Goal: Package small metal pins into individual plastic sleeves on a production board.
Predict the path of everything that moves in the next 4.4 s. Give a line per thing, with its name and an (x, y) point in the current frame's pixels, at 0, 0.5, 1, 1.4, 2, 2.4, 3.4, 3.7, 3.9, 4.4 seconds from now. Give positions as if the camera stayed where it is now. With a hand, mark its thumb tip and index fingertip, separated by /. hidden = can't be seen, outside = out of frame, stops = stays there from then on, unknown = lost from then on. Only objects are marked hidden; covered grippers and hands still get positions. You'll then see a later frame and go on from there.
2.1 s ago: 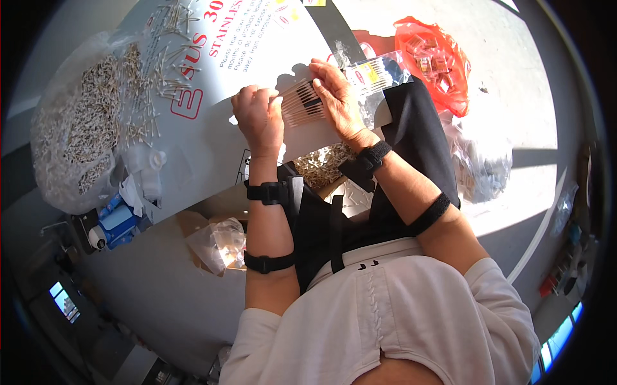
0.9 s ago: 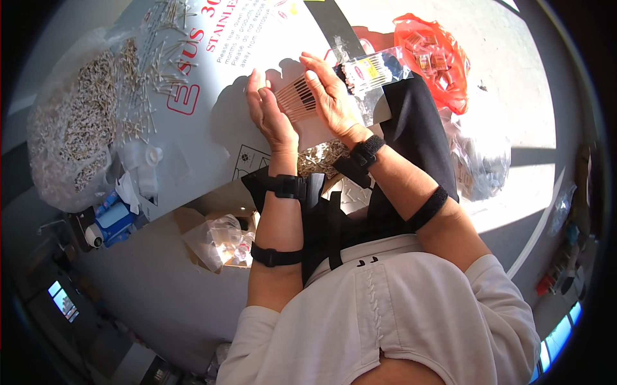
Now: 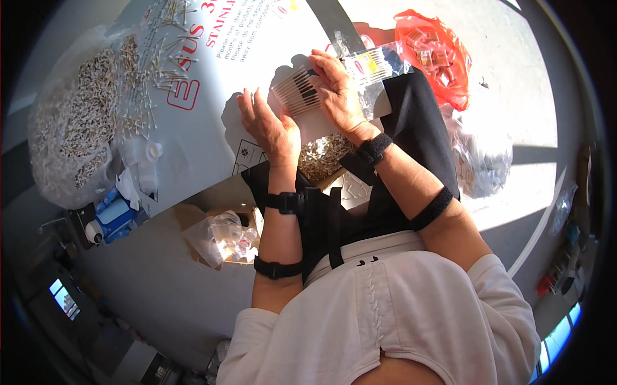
left hand: (283, 107)/(261, 86) (310, 108)/(290, 69) (263, 82)/(251, 66) (254, 80)/(248, 65) (263, 75)/(253, 60) (326, 116)/(291, 80) unknown
right hand: (313, 80)/(309, 59) (320, 67)/(315, 53) (309, 65)/(301, 52) (315, 56)/(309, 43) (310, 58)/(304, 46) (328, 92)/(327, 90) (325, 93)/(322, 88) (320, 89)/(317, 83) (321, 90)/(317, 85) (318, 83)/(315, 81)

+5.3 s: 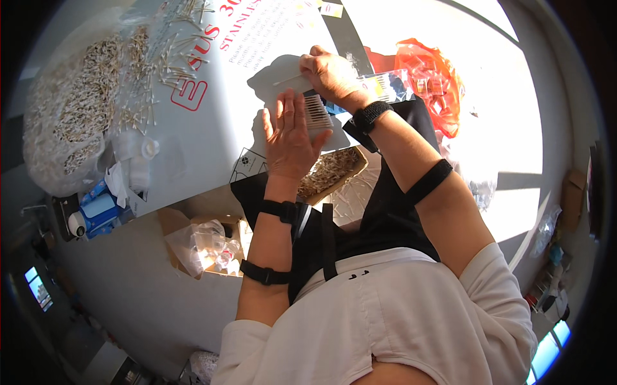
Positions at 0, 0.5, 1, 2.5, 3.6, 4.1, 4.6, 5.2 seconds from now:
first bunch of cotton swabs: (314, 113) (312, 110) (309, 107) (346, 93) (342, 93) (365, 90) hidden hidden
left hand: (327, 130)/(297, 94) (316, 125)/(296, 92) (315, 127)/(294, 93) (353, 108)/(338, 77) (338, 95)/(309, 68) (355, 81)/(332, 63) (305, 90)/(282, 73) (193, 70)/(180, 85)
right hand: (306, 70)/(306, 69) (320, 128)/(310, 99) (327, 118)/(319, 86) (364, 99)/(364, 73) (389, 79)/(393, 65) (384, 73)/(374, 65) (404, 73)/(411, 64) (318, 117)/(315, 108)

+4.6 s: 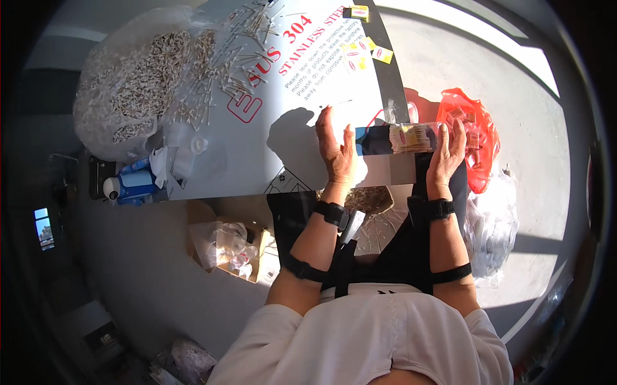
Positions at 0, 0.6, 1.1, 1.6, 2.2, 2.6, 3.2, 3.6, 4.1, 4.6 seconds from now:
second bunch of cotton swabs: hidden (240, 83) (232, 90) (297, 104) (309, 121) (318, 119) (306, 126) (310, 132) (319, 124) (319, 128)
left hand: (345, 127)/(327, 109) (249, 85)/(235, 96) (244, 103)/(239, 107) (292, 115)/(289, 115) (303, 123)/(307, 117) (307, 121)/(309, 117) (293, 142)/(293, 132) (299, 146)/(302, 142) (311, 136)/(309, 115) (297, 119)/(288, 104)
right hand: (436, 125)/(445, 115) (352, 154)/(351, 145) (350, 153)/(345, 145) (346, 153)/(343, 145) (345, 153)/(345, 143) (342, 152)/(342, 142) (346, 149)/(346, 143) (346, 149)/(347, 141) (355, 139)/(353, 128) (337, 104)/(328, 91)

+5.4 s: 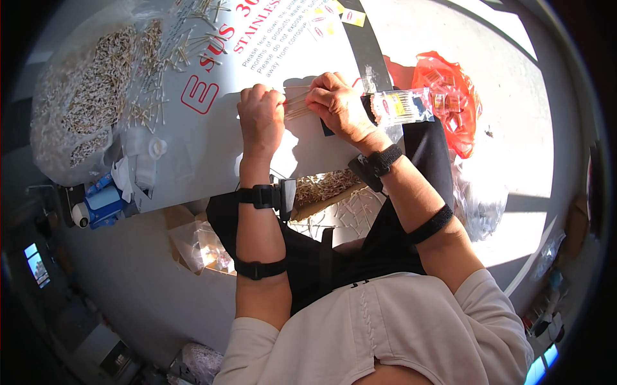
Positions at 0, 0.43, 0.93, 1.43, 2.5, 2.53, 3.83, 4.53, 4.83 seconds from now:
second bunch of cotton swabs: (297, 103) (299, 106) (302, 107) (310, 109) (302, 113) stops
pair of cotton swabs: hidden hidden hidden hidden (202, 49) (208, 47) (282, 88) stops
few cotton swabs: hidden hidden hidden hidden hidden hidden hidden (224, 9) (277, 45)
left hand: (278, 103)/(282, 99) (279, 102)/(281, 100) (282, 102)/(285, 100) (292, 103)/(293, 97) (209, 55)/(207, 62) (210, 54)/(208, 61) (218, 54)/(213, 52) (242, 31)/(242, 26) (276, 59)/(272, 51)
right hand: (312, 105)/(311, 100) (315, 110)/(314, 105) (316, 112)/(315, 108) (331, 90)/(324, 71) (328, 110)/(325, 92) (328, 110)/(324, 92) (333, 113)/(327, 93) (344, 108)/(337, 91) (346, 103)/(341, 86)

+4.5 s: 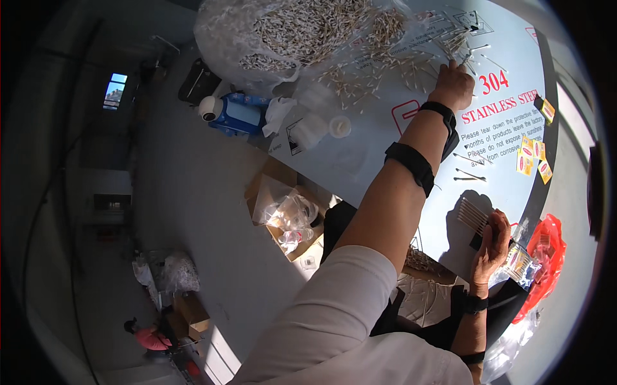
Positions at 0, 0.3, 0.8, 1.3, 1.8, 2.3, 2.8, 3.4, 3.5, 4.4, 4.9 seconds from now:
second bunch of cotton swabs: (472, 216) (472, 216) (472, 216) (472, 216) (472, 216) (472, 216) (476, 215) (473, 215) (472, 215) (475, 225) (475, 229)
pair of cotton swabs: (469, 175) (469, 175) (469, 175) (469, 175) (472, 193) hidden hidden hidden hidden hidden hidden
few cotton swabs: (461, 60) (481, 131) (472, 160) (471, 178) (476, 187) (470, 182) hidden hidden hidden hidden hidden
left hand: (464, 92)/(464, 87) (472, 141)/(474, 131) (470, 165)/(474, 156) (458, 170)/(466, 160) (459, 185)/(466, 184) (456, 161)/(460, 161) (470, 184)/(470, 161) (458, 191)/(467, 186) (462, 192)/(468, 189) (476, 195)/(478, 173) (474, 200)/(475, 178)
right hand: (490, 229)/(496, 214) (493, 226)/(500, 210) (495, 224)/(500, 210) (499, 208)/(505, 192) (494, 211)/(499, 203) (494, 210)/(498, 202) (492, 204)/(498, 186) (484, 202)/(488, 200) (485, 201)/(488, 200) (488, 213)/(493, 199) (490, 220)/(496, 203)

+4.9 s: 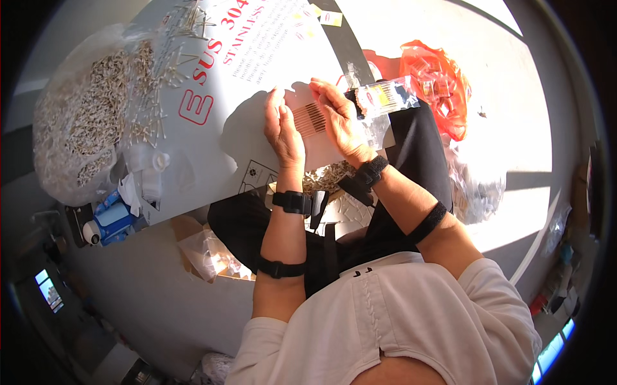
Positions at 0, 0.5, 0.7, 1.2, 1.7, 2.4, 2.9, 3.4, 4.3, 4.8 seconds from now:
single cotton swab: hidden hidden (185, 73) (278, 90) hidden hidden hidden hidden hidden hidden
left hand: (283, 103)/(279, 88) (182, 93)/(183, 94) (190, 73)/(188, 78) (264, 95)/(262, 96) (284, 108)/(275, 92) (319, 140)/(294, 101) (324, 138)/(298, 102) stops
right hand: (320, 100)/(313, 84) (334, 100)/(328, 88) (337, 103)/(330, 91) (334, 97)/(328, 86) (322, 94)/(317, 79) (341, 106)/(337, 98) (335, 125)/(334, 125) stops

